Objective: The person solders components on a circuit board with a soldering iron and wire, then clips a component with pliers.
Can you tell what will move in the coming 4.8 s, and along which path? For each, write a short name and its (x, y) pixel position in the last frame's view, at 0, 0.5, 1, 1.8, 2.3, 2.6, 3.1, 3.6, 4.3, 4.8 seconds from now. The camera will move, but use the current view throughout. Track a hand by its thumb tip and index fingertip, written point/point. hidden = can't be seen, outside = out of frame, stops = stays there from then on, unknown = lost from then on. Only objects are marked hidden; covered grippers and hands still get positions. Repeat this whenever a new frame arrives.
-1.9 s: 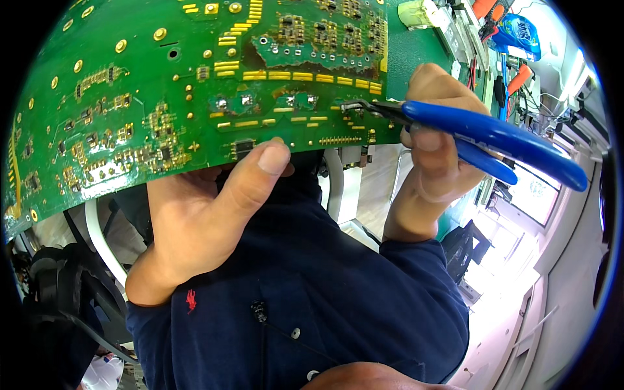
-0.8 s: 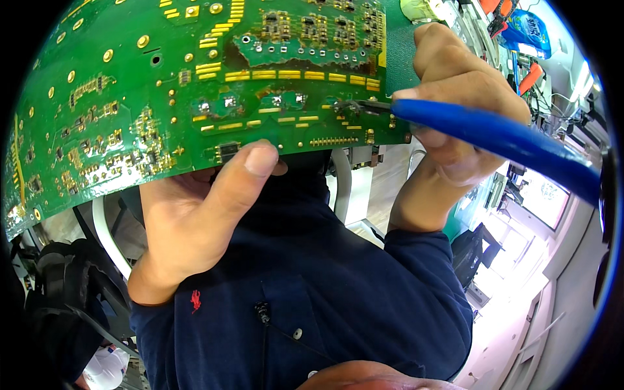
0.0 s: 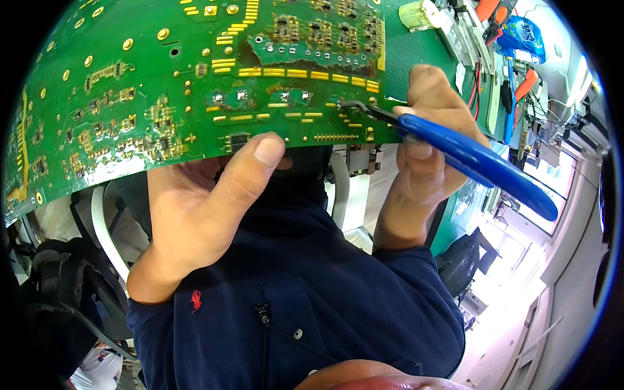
green circuit board: (171, 66) (170, 70) (168, 70) (170, 73) (173, 71) (176, 67) (173, 60) (158, 52) (150, 62) (156, 69)
blue-handled cutting pliers: (439, 139) (430, 130) (429, 122) (427, 128) (452, 111) (448, 103) (442, 99) (451, 106) (446, 107) (435, 138)
left hand: (270, 146)/(263, 114) (265, 148)/(261, 107) (263, 155)/(258, 113) (261, 152)/(254, 128) (270, 152)/(263, 127) (270, 144)/(264, 122) (264, 147)/(265, 123) (204, 158)/(227, 130) (278, 140)/(306, 134) (288, 137)/(312, 142)
right hand: (401, 144)/(400, 112) (429, 140)/(402, 100) (442, 137)/(399, 100) (445, 145)/(404, 97) (421, 118)/(403, 92) (422, 104)/(417, 102) (410, 114)/(514, 44) (496, 197)/(572, 113) (448, 179)/(471, 148) (417, 193)/(451, 167)

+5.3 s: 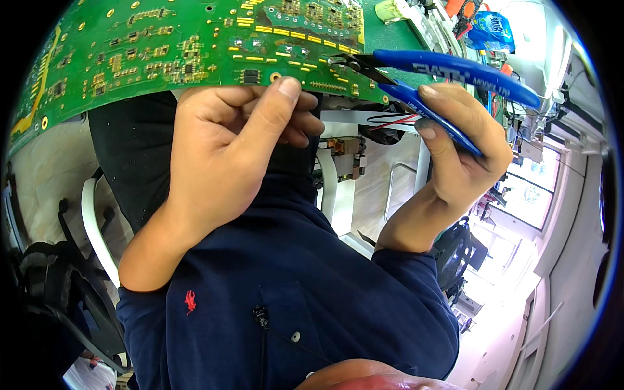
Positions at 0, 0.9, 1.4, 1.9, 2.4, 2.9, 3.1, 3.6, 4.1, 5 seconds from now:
blue-handled cutting pliers: (417, 75) (417, 79) (409, 53) (400, 56) (412, 76) (407, 94) (411, 84) (399, 66) (396, 70) (412, 73)
left hand: (292, 84)/(310, 100) (257, 78)/(289, 97) (255, 79)/(286, 102) (254, 78)/(282, 103) (251, 78)/(278, 102) (254, 79)/(280, 101) (255, 79)/(281, 104) (253, 81)/(280, 105) (253, 79)/(276, 103) (253, 78)/(277, 98)
right hand: (414, 121)/(430, 93) (428, 75)/(417, 57) (417, 77)/(416, 56) (416, 97)/(418, 76) (412, 107)/(416, 76) (409, 90)/(407, 68) (403, 92)/(407, 73) (404, 95)/(408, 72) (404, 108)/(410, 80) (414, 98)/(417, 76)

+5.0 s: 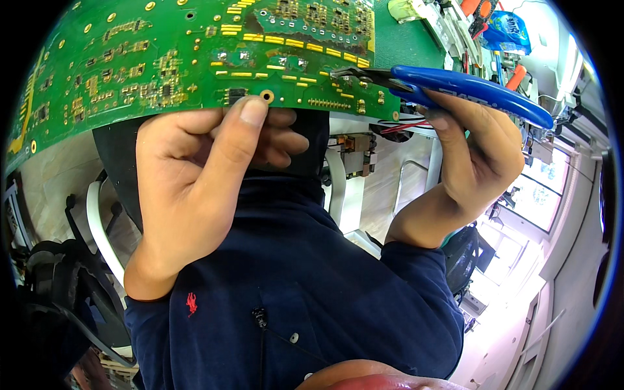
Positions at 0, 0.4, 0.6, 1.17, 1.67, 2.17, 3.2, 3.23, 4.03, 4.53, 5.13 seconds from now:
green circuit board: (180, 37) (179, 36) (169, 44) (177, 45) (182, 43) (184, 37) stops
blue-handled cutting pliers: (429, 83) (443, 96) (436, 97) (429, 85) (440, 64) (421, 57) (400, 78) (401, 78) (434, 104) (437, 83) (422, 62)
left hand: (250, 95)/(279, 111) (251, 96)/(284, 111) (246, 98)/(279, 112) (255, 100)/(289, 116) (260, 100)/(293, 121) (257, 94)/(288, 117) (251, 98)/(276, 121) (251, 99)/(276, 121) (251, 96)/(278, 117) (253, 97)/(285, 119) (257, 92)/(288, 119)
right hand: (430, 111)/(434, 87) (447, 111)/(444, 82) (453, 105)/(441, 72) (436, 73)/(427, 42) (446, 74)/(436, 50) (447, 89)/(433, 58) (423, 130)/(424, 93) (421, 133)/(424, 93) (447, 117)/(433, 72) (465, 103)/(434, 52) (442, 102)/(435, 64)

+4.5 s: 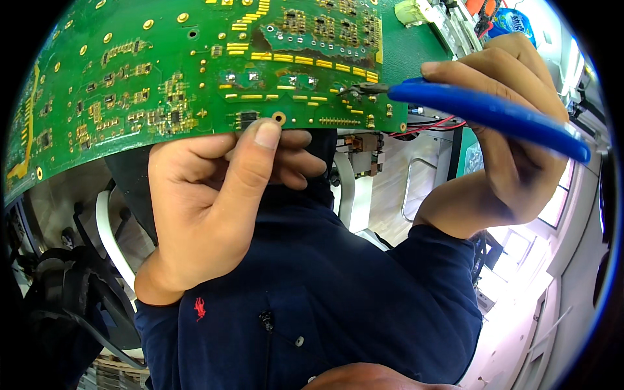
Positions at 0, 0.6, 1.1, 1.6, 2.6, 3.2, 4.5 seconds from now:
blue-handled cutting pliers: (449, 97) (433, 73) (423, 83) (439, 91) (440, 104) (428, 71) (446, 108)
left hand: (265, 117)/(297, 134) (270, 112)/(300, 134) (265, 114)/(290, 135) (269, 115)/(296, 131) (270, 115)/(298, 134) (270, 116)/(297, 133) (281, 120)/(303, 135)
right hand: (476, 117)/(446, 65) (453, 114)/(447, 76) (440, 132)/(442, 91) (441, 139)/(452, 92) (471, 100)/(448, 67) (437, 109)/(437, 70) (434, 139)/(441, 109)

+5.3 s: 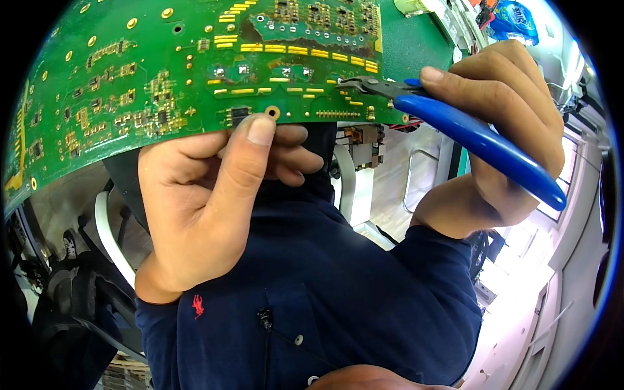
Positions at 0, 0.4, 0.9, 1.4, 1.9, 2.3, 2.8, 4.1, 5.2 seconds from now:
green circuit board: (173, 51) (184, 48) (184, 44) (186, 44) (188, 42) (191, 42) (189, 47) (179, 44) (177, 44)
blue-handled cutting pliers: (437, 112) (447, 72) (437, 67) (445, 70) (450, 121) (439, 132) (449, 99) (446, 65) (466, 95)
left hand: (256, 110)/(288, 128) (276, 111)/(305, 131) (282, 110)/(304, 130) (283, 110)/(305, 130) (282, 110)/(307, 126) (283, 110)/(307, 126) (279, 111)/(305, 129) (270, 115)/(294, 132) (268, 115)/(292, 127)
right hand: (465, 147)/(439, 72) (466, 110)/(453, 88) (440, 105)/(447, 79) (436, 112)/(448, 95) (423, 111)/(439, 83) (432, 111)/(443, 78) (424, 77)/(433, 49) (442, 98)/(454, 80) (454, 103)/(452, 80)

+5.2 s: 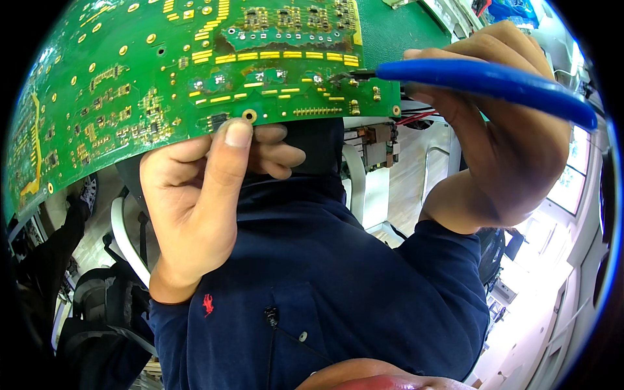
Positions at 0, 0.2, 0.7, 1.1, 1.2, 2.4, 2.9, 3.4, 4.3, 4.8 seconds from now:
green circuit board: (160, 63) (162, 64) (164, 65) hidden hidden (135, 73) (145, 63) (145, 63) (178, 68) (168, 53)
blue-handled cutting pliers: (449, 74) (453, 75) (451, 73) (436, 68) (437, 71) (485, 97) (391, 146) (456, 187) (442, 78) (466, 45)
right hand: (438, 86)/(428, 59) (437, 84)/(426, 50) (418, 89)/(438, 64) (421, 97)/(438, 81) (416, 98)/(433, 92) (441, 112)/(471, 75) (359, 204)/(413, 189) (415, 280)/(525, 201) (564, 153)/(503, 14) (461, 64)/(512, 39)

